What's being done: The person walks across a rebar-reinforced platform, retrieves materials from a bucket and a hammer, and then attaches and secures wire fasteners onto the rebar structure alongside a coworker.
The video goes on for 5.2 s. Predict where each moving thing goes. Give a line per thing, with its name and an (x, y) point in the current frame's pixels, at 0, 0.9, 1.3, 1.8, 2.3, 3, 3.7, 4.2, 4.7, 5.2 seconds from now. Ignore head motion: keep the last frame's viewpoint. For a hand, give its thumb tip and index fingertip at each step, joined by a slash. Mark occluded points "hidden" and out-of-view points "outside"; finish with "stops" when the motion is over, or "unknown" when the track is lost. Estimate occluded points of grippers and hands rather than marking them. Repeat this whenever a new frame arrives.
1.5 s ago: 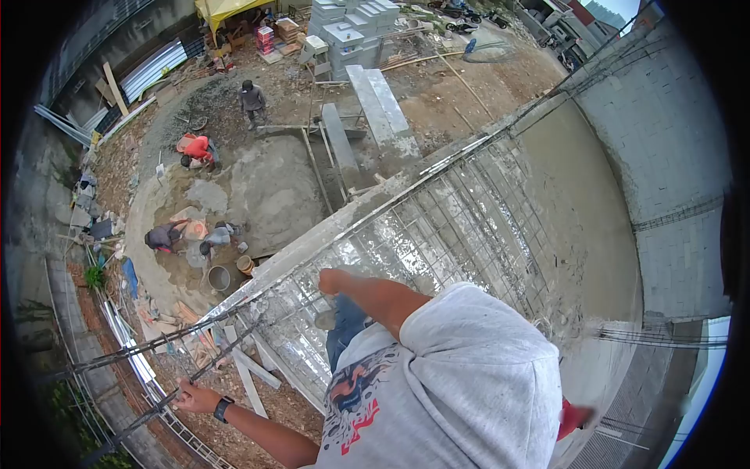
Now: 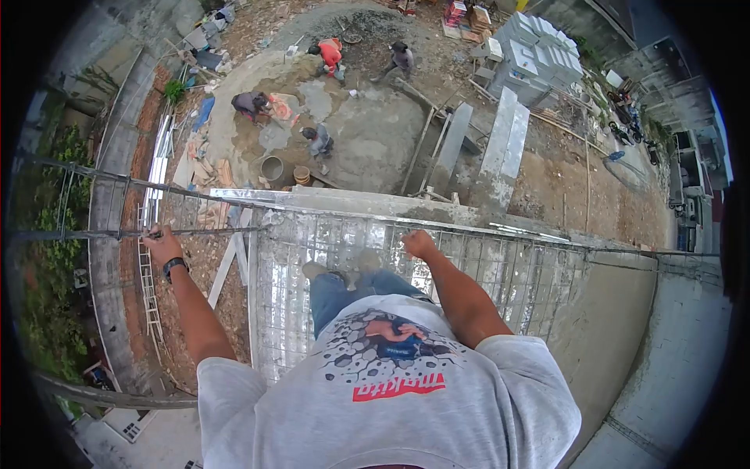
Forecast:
right hand: (402, 242)/(406, 248) (415, 245)/(420, 251) (406, 243)/(411, 248) (406, 243)/(413, 248) (403, 241)/(408, 246) (401, 245)/(405, 250) (400, 246)/(404, 251) (400, 248)/(403, 252) (387, 246)/(391, 248) (354, 235)/(359, 239)

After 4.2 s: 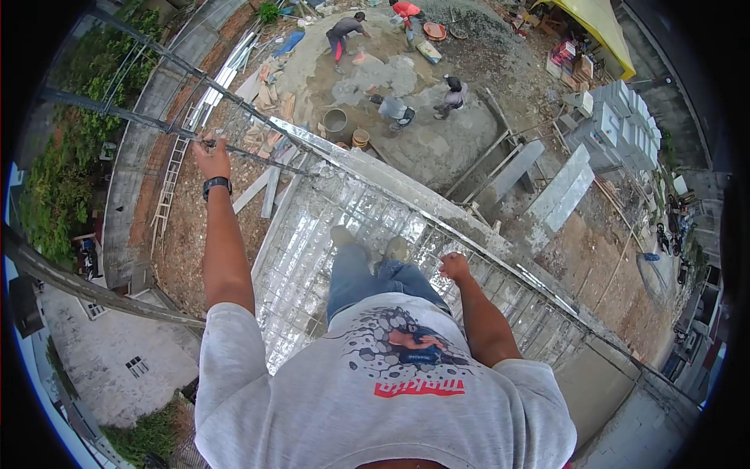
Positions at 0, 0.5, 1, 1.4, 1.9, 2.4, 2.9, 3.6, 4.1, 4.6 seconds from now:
left hand: (222, 137)/(202, 133) (221, 138)/(206, 133) (222, 143)/(203, 134) (221, 147)/(209, 134) (220, 146)/(206, 134) (218, 146)/(205, 133) (252, 197)/(229, 184) (316, 333)/(317, 334) (339, 395)/(340, 396) (362, 417)/(371, 414)
right hand: (440, 256)/(441, 260) (428, 247)/(430, 251) (405, 226)/(408, 231) (348, 213)/(351, 218) (353, 221)/(357, 226) (351, 232)/(357, 235) (368, 223)/(373, 228) (388, 234)/(386, 229) (333, 303)/(336, 299) (281, 383)/(284, 378)

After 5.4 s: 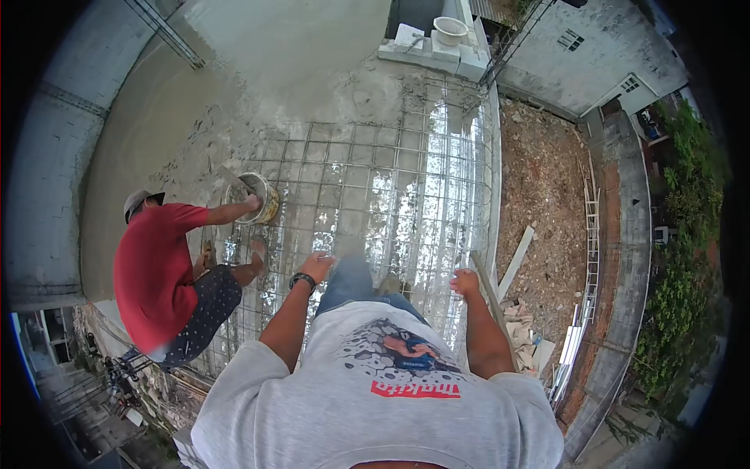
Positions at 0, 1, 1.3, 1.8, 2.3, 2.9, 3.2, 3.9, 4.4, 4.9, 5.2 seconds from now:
metal claw hammer: (412, 43) (412, 43) (412, 43) (412, 43) (412, 43) (412, 43) (416, 42) (416, 43) (433, 28) (475, 37) (480, 45)
left hand: (333, 258)/(326, 256) (386, 65)/(379, 70) (400, 84)/(389, 90) (417, 50)/(409, 56) (424, 23)/(418, 27) (411, 41)/(403, 39) (416, 44)/(411, 43) (416, 45)/(412, 44) (437, 30)/(435, 31) (450, 22)/(449, 22) (444, 31)/(443, 32)
right hand: (455, 269)/(454, 272) (482, 119)/(479, 122) (503, 115)/(502, 120) (500, 49)/(500, 52) (489, 39)/(490, 42) (464, 50)/(464, 54) (468, 51)/(469, 54) (457, 46)/(457, 48) (447, 27)/(443, 35) (473, 38)/(476, 40) (476, 44)/(479, 48)

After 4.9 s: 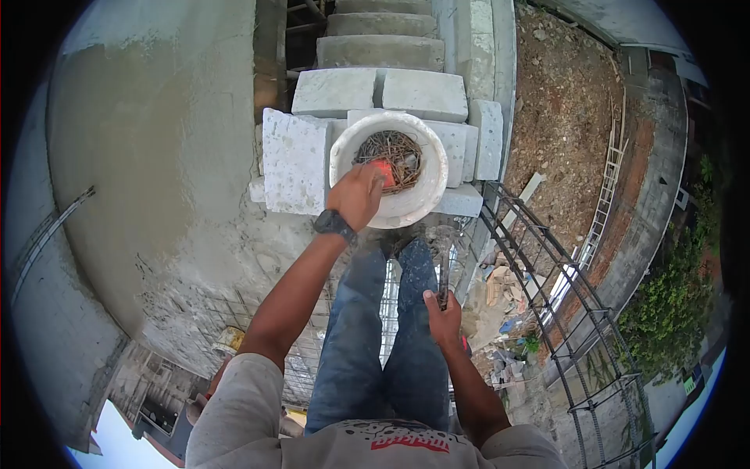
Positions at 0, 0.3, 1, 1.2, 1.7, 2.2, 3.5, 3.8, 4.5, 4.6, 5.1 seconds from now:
metal claw hammer: (444, 272) (451, 280) (423, 277) (423, 276) (423, 272) (429, 279) (457, 306) (450, 320) (408, 394) (404, 405) (399, 417)
left hand: (379, 186)/(375, 176) (372, 156)/(375, 142) (379, 173)/(385, 161) (379, 158)/(377, 147) (383, 158)/(368, 141) (375, 174)/(374, 168) (377, 196)/(379, 184) (382, 240)/(380, 233) (402, 358)/(399, 352) (406, 382)/(404, 374) (406, 381)/(405, 374)
right hand: (429, 292)/(434, 302) (437, 294)/(440, 305) (413, 296)/(418, 306) (412, 294)/(418, 304) (411, 293)/(415, 302) (414, 295)/(415, 303) (446, 314)/(443, 319) (437, 336)/(441, 336) (398, 404)/(397, 405) (395, 410)/(392, 414) (393, 419)/(386, 426)

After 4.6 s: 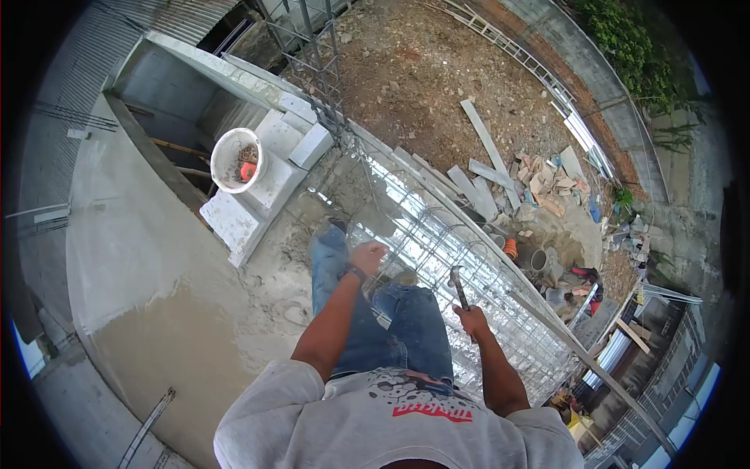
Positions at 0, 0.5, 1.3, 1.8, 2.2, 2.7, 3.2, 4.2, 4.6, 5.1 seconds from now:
metal claw hammer: (461, 294) (482, 316) (438, 211) (424, 202) (420, 197) (427, 138) (408, 146) (369, 119) stops
left hand: (385, 249)/(383, 248) (380, 246)/(378, 244) (375, 150)/(371, 151) (394, 143)/(390, 144) (394, 142)/(390, 142) (378, 136)/(375, 135) (378, 136)/(375, 135) (373, 145)/(373, 143) (339, 163)/(338, 161) (333, 165)/(330, 163)
right hand: (454, 306)/(464, 318) (474, 323)/(479, 339) (434, 211)/(441, 218) (430, 207)/(434, 211) (425, 200)/(431, 207) (426, 144)/(427, 153) (412, 147)/(416, 154) (374, 119)/(373, 123) (373, 114)/(377, 123) (362, 118)/(368, 124)

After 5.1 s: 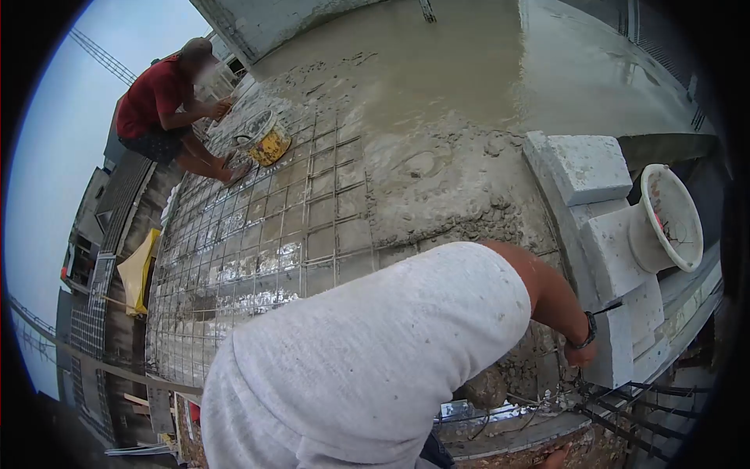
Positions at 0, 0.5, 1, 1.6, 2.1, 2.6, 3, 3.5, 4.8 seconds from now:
metal claw hammer: (561, 452) (559, 458) (557, 465) (569, 450) outside outside (566, 465) (568, 454) outside
left hand: (569, 366)/(572, 361) (572, 368)/(575, 361) (538, 442)/(540, 441) stops
right hand: (572, 434)/(559, 437) (568, 445)/(557, 446) (551, 468)/(548, 462) (562, 454)/(558, 449) outside outside (555, 462)/(550, 463) (555, 454)/(552, 455) outside

